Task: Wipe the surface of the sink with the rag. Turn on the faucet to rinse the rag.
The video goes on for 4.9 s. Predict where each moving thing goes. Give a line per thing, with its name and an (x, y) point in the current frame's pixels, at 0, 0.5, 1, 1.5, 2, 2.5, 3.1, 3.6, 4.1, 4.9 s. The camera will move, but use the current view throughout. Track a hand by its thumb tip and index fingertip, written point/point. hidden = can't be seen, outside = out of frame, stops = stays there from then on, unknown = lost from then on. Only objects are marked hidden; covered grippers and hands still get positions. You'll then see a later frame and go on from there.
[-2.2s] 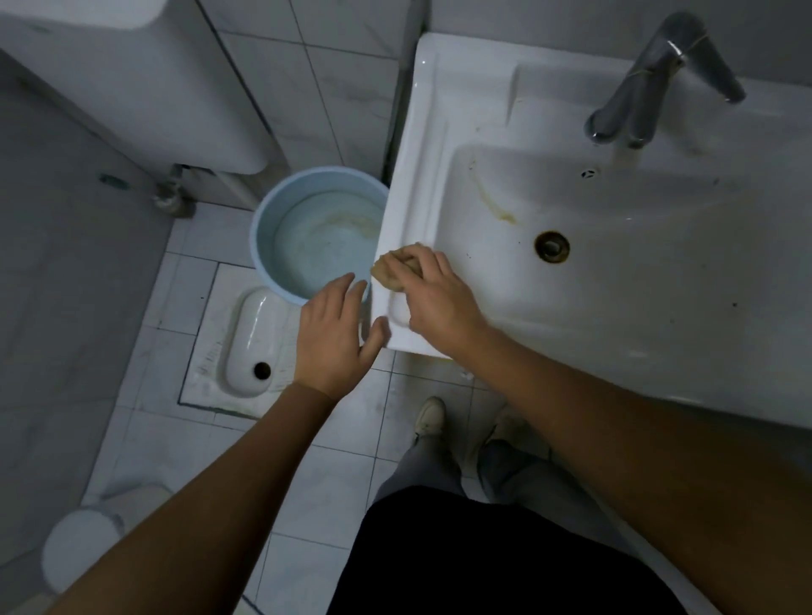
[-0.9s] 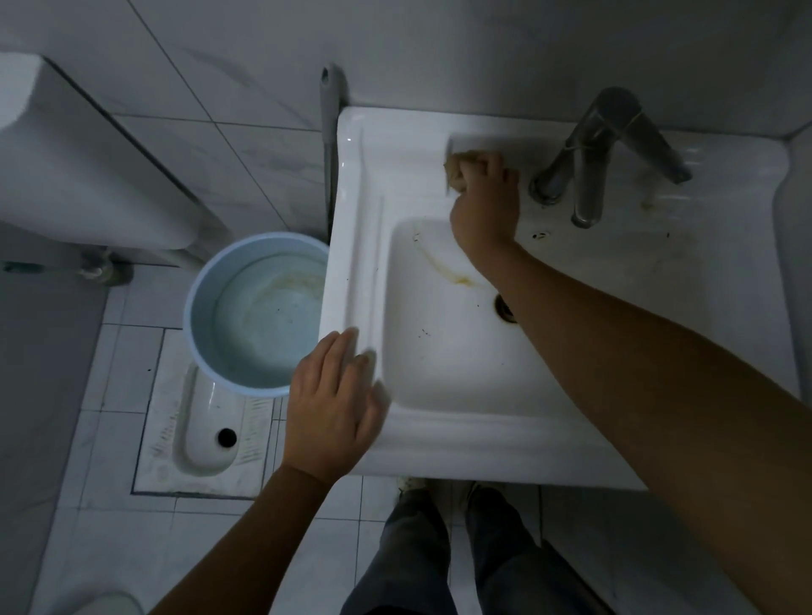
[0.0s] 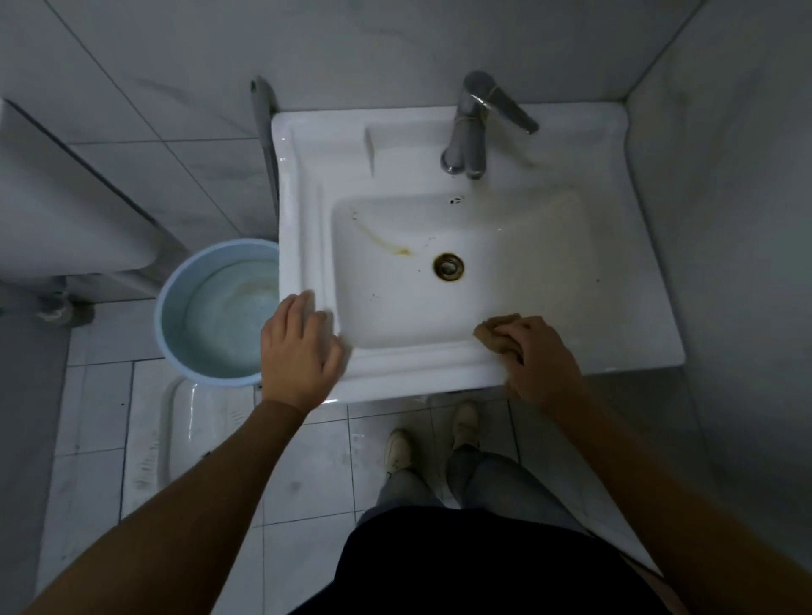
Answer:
brown rag: (496, 335) (519, 330) (554, 230) (550, 228) (539, 242) (529, 252) (472, 249) (459, 230) (451, 222) (457, 224)
chrome faucet lever handle: (504, 104) (504, 104) (504, 104) (514, 117) (509, 110) (507, 104) (501, 99) stops
left hand: (334, 342)/(320, 320) (370, 338)/(349, 321) (467, 224)/(446, 200) (538, 132)/(503, 97) (535, 115)/(496, 98) (520, 119)/(498, 82) (404, 259)/(406, 267) (446, 207)/(453, 213) (436, 202)/(448, 208) (456, 207)/(459, 211)
right hand: (508, 352)/(500, 331) (522, 329)/(508, 318) (555, 222)/(543, 221) (550, 218)/(538, 218) (546, 241)/(532, 225) (529, 245)/(523, 239) (481, 250)/(466, 241) (467, 210)/(453, 218) (466, 208)/(465, 220) (459, 201)/(461, 206)

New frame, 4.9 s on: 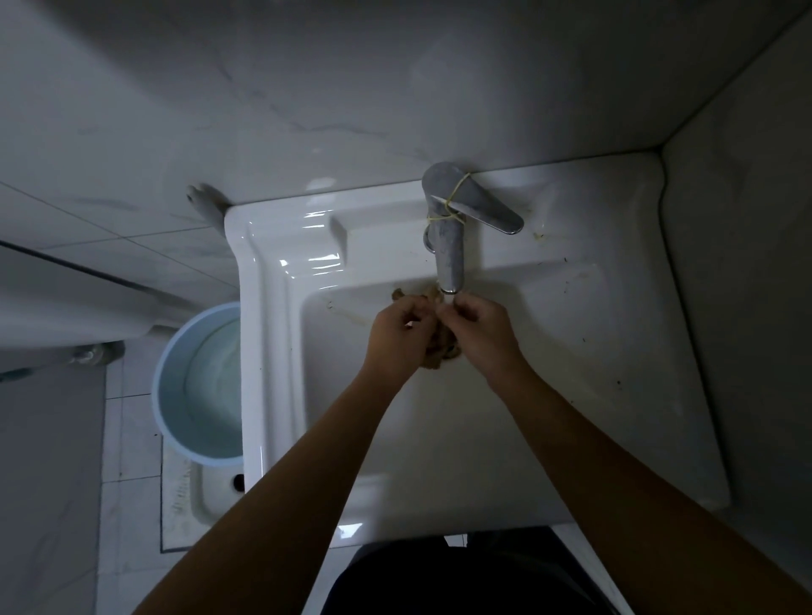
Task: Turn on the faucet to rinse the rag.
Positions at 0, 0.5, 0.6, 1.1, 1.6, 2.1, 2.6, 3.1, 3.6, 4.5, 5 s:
brown rag: (436, 337) (438, 330) (437, 324) (427, 314) (429, 313) (434, 307) (446, 324) (439, 332) (446, 325) (449, 331) (440, 330)
left hand: (435, 315)/(440, 320) (408, 302)/(421, 305) (400, 298)/(411, 307) (397, 278)/(413, 290) (385, 282)/(393, 296) (370, 266)/(375, 282) (430, 303)/(425, 316) (410, 328)/(411, 317) (413, 294)/(435, 312) (434, 298)/(445, 306) (416, 292)/(431, 306)
right hand: (439, 307)/(440, 318) (469, 306)/(460, 310) (484, 305)/(478, 308) (441, 303)/(439, 306) (465, 301)/(463, 305) (484, 320)/(493, 307) (464, 285)/(460, 293) (470, 338)/(469, 336) (453, 292)/(435, 301) (454, 290)/(454, 308) (456, 289)/(447, 306)

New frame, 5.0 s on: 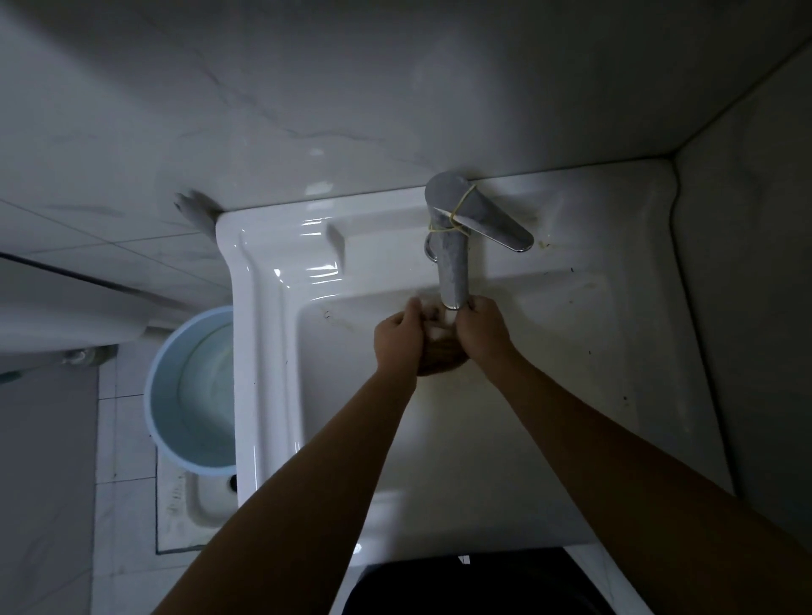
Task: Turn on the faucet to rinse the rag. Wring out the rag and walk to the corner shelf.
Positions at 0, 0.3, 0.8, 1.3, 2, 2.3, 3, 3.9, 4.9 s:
brown rag: (440, 342) (431, 334) (442, 336) (454, 338) (453, 338) (450, 343) (447, 342) (427, 361) (446, 428)
left hand: (416, 302)/(431, 317) (430, 296)/(439, 312) (417, 333)/(425, 321) (426, 335)/(418, 308) (421, 334)/(418, 321) (435, 309)/(444, 316) (434, 308)/(444, 319) (428, 323)/(433, 331) (427, 384)/(444, 401)
right hand: (458, 300)/(448, 318) (441, 335)/(422, 325) (448, 318)/(448, 318) (462, 309)/(455, 314) (466, 315)/(456, 307) (461, 309)/(457, 302) (439, 326)/(453, 302) (506, 282)/(499, 274) (461, 377)/(419, 420)

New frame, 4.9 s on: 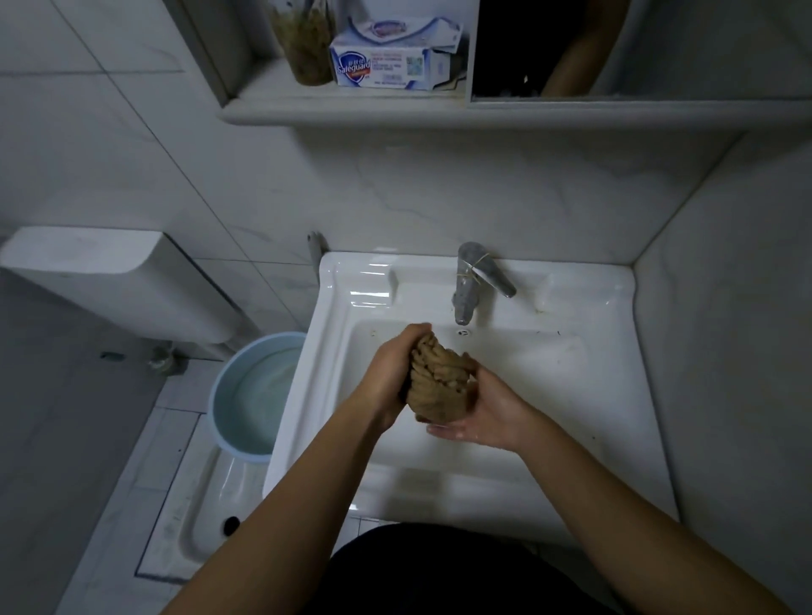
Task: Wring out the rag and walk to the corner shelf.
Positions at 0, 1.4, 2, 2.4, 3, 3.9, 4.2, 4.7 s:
brown rag: (440, 379) (418, 358) (425, 335) (429, 362) (440, 363) (426, 368) (429, 375) (414, 356)
left hand: (432, 327)/(441, 349) (413, 361)/(415, 347) (418, 349)/(430, 307) (427, 363)/(412, 364) (430, 378)/(415, 381) (422, 371)/(402, 382) (428, 391)/(417, 399) (404, 343)/(409, 347)
right hand: (457, 356)/(424, 386) (419, 386)/(431, 377) (425, 338)/(429, 354) (426, 385)/(448, 379) (447, 372)/(449, 349) (432, 377)/(449, 366) (433, 385)/(446, 370) (435, 355)/(427, 353)

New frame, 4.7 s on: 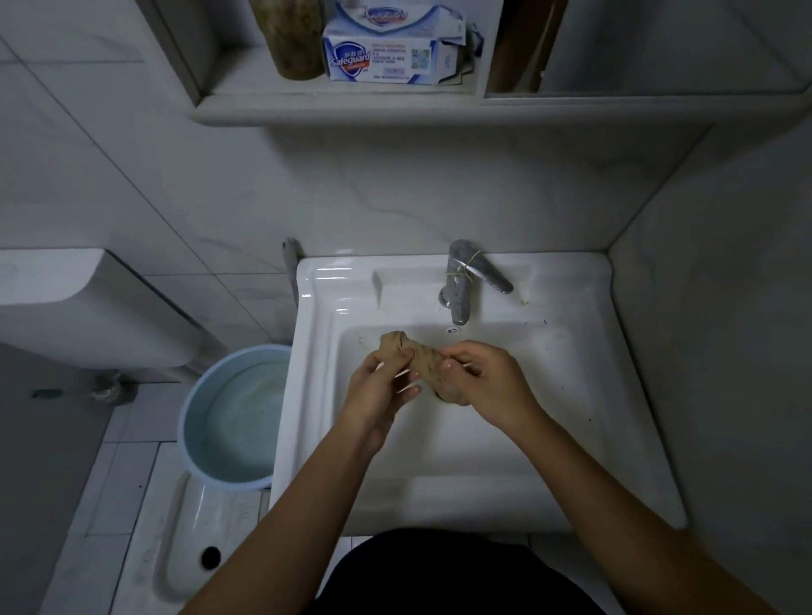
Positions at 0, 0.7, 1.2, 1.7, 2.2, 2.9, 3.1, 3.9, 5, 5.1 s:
brown rag: (422, 364) (409, 367) (391, 392) (413, 377) (449, 393) (414, 515) outside outside outside outside
left hand: (410, 352)/(413, 355) (407, 382)/(405, 370) (362, 354)/(373, 364) (377, 363)/(379, 371) (440, 392)/(445, 390) outside/(334, 600) outside outside outside outside
right hand: (446, 361)/(436, 360) (436, 325)/(427, 348) (431, 340)/(426, 375) (443, 388)/(446, 381) (462, 395)/(468, 391) (413, 506)/(427, 508) outside outside outside outside

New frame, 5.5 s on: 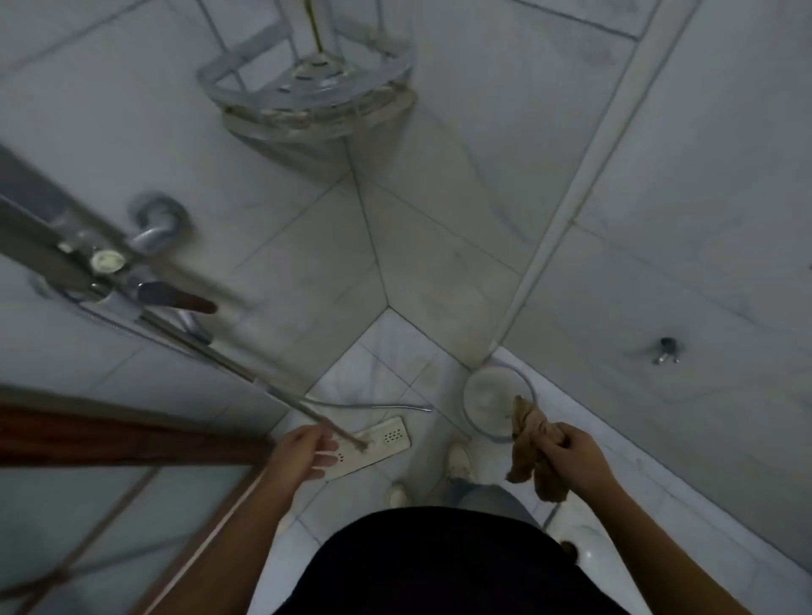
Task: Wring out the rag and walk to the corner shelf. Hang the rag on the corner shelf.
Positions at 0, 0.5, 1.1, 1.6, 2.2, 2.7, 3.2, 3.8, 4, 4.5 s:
brown rag: (534, 449) (448, 288) (357, 76) (268, 88) (265, 49) (281, 58) (318, 67) (330, 118) (323, 96) (276, 124)
left hand: (322, 432)/(333, 441) (287, 379)/(304, 382) (233, 229)/(252, 235) (248, 56)/(254, 68) (257, 25)/outside (258, 12)/(235, 20) (222, 31)/(225, 43) (266, 84)/(282, 109) (218, 44)/(243, 69) (296, 86)/(315, 45)
right hand: (531, 434)/(540, 453) (447, 279)/(464, 288) (345, 56)/(361, 62) (255, 89)/(277, 76) (273, 37)/outside (282, 21)/(281, 4) outside (381, 26)/(401, 56) (387, 47)/(395, 74) (341, 65)/(334, 51)

